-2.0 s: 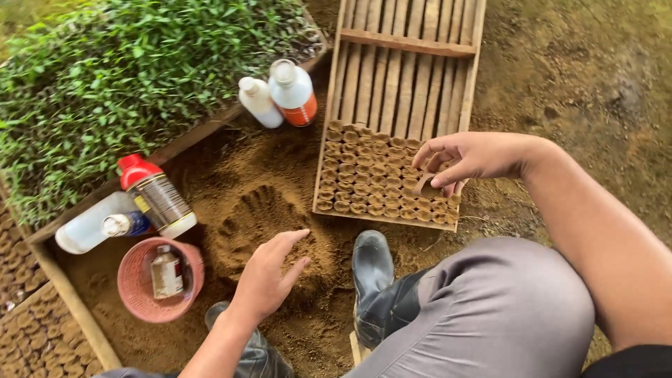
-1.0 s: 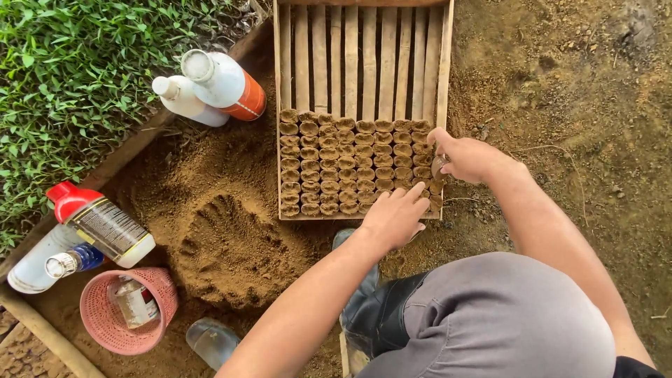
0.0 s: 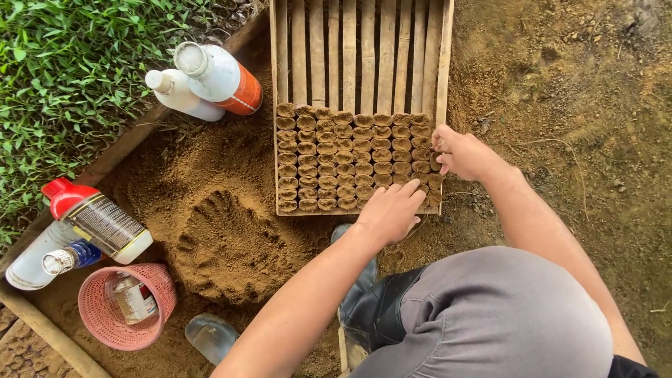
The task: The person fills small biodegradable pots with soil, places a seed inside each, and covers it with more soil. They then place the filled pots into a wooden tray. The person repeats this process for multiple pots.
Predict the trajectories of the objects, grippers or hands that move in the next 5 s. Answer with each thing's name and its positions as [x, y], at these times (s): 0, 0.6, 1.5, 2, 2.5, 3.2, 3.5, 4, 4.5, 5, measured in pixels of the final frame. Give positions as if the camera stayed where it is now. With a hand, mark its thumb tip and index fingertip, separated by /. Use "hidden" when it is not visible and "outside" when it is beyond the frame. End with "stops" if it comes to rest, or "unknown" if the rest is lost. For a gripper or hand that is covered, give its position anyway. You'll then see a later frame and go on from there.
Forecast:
left hand: [418, 220]/[420, 196] [408, 220]/[409, 200] [6, 329]/[55, 303] [15, 368]/[28, 347] [0, 375]/[20, 352] [33, 364]/[30, 341] [32, 364]/[35, 342] [49, 356]/[52, 339] [49, 351]/[55, 335] [24, 376]/outside
right hand: [440, 162]/[436, 148] [445, 160]/[440, 149] outside [153, 296]/[153, 282] [141, 316]/[148, 312] [152, 304]/[165, 299] [136, 303]/[154, 296] [128, 297]/[140, 295] [114, 309]/[123, 302] outside

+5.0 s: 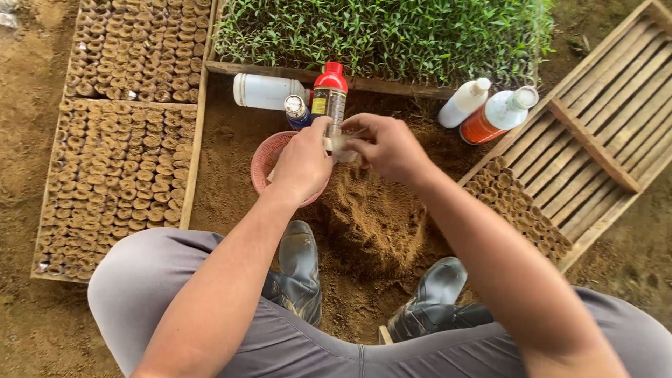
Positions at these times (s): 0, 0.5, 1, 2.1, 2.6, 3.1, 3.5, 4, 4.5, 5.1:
small clear plastic sleeve pot: [341, 148] [433, 186] [469, 181] [452, 159] [447, 163] [432, 157] [424, 161] [412, 160] [422, 164] [418, 169]
left hand: [330, 159]/[329, 125] [423, 186]/[434, 158] [455, 176]/[473, 155] [453, 163]/[453, 162] [444, 160]/[448, 163] [422, 180]/[438, 165] [411, 192]/[429, 170] [401, 201]/[415, 178] [412, 195]/[425, 184] [411, 194]/[421, 187]
right hand: [343, 143]/[339, 123] [441, 185]/[434, 167] [478, 186]/[474, 181] [455, 171]/[454, 169] [451, 172]/[447, 171] [406, 219]/[404, 212] [368, 247]/[370, 221] [409, 206]/[402, 196] [452, 177]/[436, 156] [444, 175]/[426, 160]

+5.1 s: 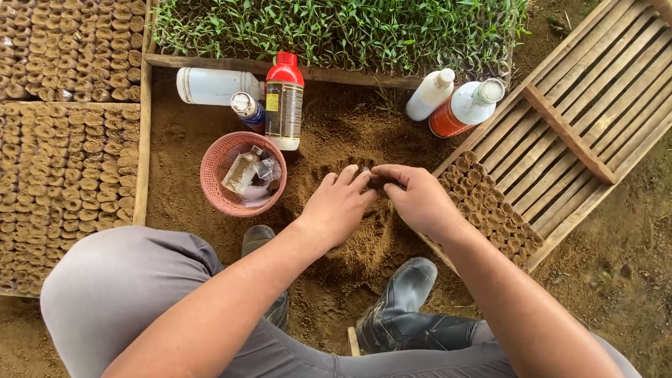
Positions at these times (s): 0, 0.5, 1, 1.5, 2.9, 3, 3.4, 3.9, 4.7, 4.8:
small clear plastic sleeve pot: [366, 175] [358, 182] [359, 178] [365, 185] [371, 193] [371, 193] [380, 199] [381, 200] stops
left hand: [359, 204]/[371, 195] [340, 205]/[363, 192] [342, 208]/[363, 192] [355, 209]/[368, 201] [358, 160]/[382, 168] [353, 156]/[391, 172] [364, 162]/[396, 186] [370, 162]/[399, 194] [375, 167]/[402, 198] [376, 165]/[402, 197]
right hand: [388, 186]/[371, 168] [367, 227]/[366, 211] [351, 240]/[352, 237] [391, 196]/[382, 177] [386, 190]/[376, 173] [380, 194]/[373, 178] [387, 195]/[390, 186] [385, 208]/[390, 192] [387, 209]/[398, 198] [386, 210]/[396, 196]

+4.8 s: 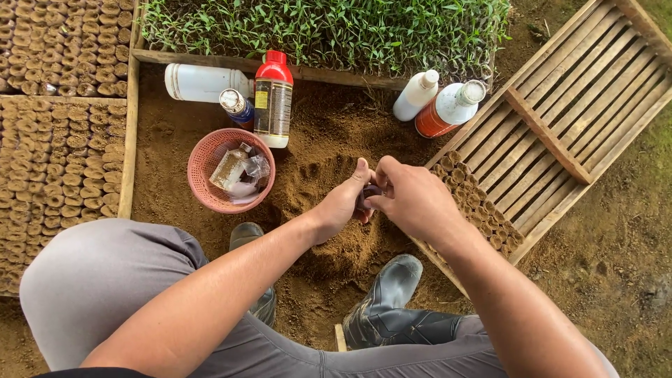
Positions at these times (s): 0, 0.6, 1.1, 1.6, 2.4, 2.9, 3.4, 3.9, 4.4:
small clear plastic sleeve pot: [369, 196] [364, 197] [351, 170] [349, 168] [352, 174] [344, 166] [329, 162] [334, 166] [339, 173]
left hand: [360, 159]/[386, 191] [370, 163]/[386, 193] [352, 175]/[365, 162] [351, 174]/[365, 157] [333, 138]/[368, 160] [321, 132]/[359, 153] [302, 130]/[344, 148] [310, 133]/[346, 151] [317, 138]/[351, 158]
right hand: [369, 202]/[379, 189] [365, 192]/[378, 187] [358, 221]/[349, 210] [327, 228]/[328, 228] [337, 206]/[347, 207] [335, 199]/[337, 199] [348, 164]/[361, 137] [315, 220]/[311, 213] [352, 201]/[351, 195]

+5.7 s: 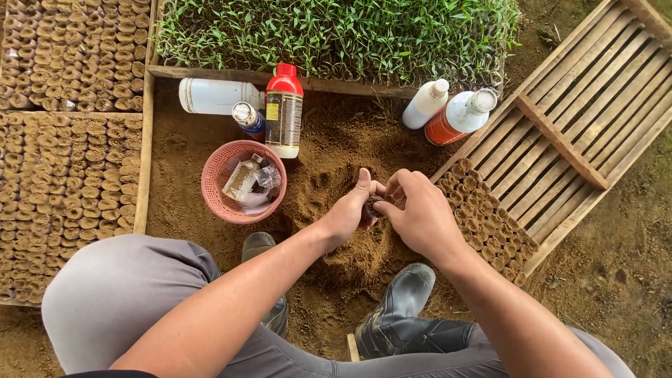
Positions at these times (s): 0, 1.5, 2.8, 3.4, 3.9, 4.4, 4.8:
left hand: [364, 169]/[393, 201] [357, 165]/[399, 187] [360, 167]/[401, 186] [356, 165]/[394, 188] [384, 193]/[391, 191] [375, 213]/[391, 195] [376, 214]/[392, 198]
right hand: [379, 207]/[389, 195] [370, 212]/[374, 207] [372, 212]/[373, 208] [380, 205]/[379, 211] [397, 190]/[386, 199] [389, 198]/[389, 212] [389, 196]/[390, 204]

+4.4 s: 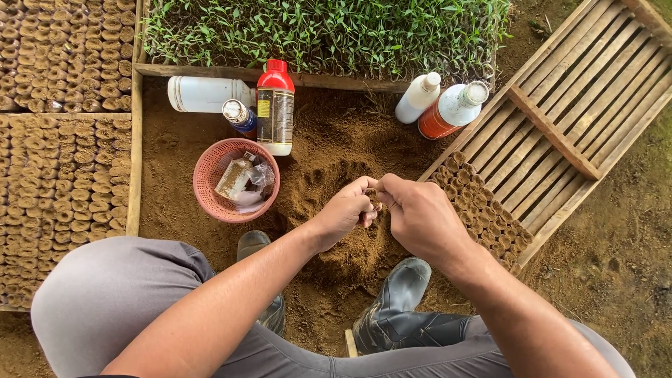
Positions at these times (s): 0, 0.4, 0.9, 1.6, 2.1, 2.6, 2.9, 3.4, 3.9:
small clear plastic sleeve pot: [374, 200] [374, 200] [373, 204] [371, 205] [372, 207] [380, 212] stops
left hand: [369, 210]/[385, 191] [369, 211]/[385, 193] [379, 224]/[388, 196] [384, 219]/[387, 199] [384, 216]/[389, 199] [393, 228]/[396, 210] [395, 227]/[399, 211] [390, 215]/[394, 204] [393, 221]/[395, 213]
right hand: [382, 194]/[382, 208] [382, 192]/[383, 200] [384, 199]/[390, 216] [383, 200]/[385, 206] [383, 202]/[372, 202] [380, 205]/[397, 200] [378, 218]/[401, 208] [384, 207]/[384, 202] [387, 205]/[387, 204]

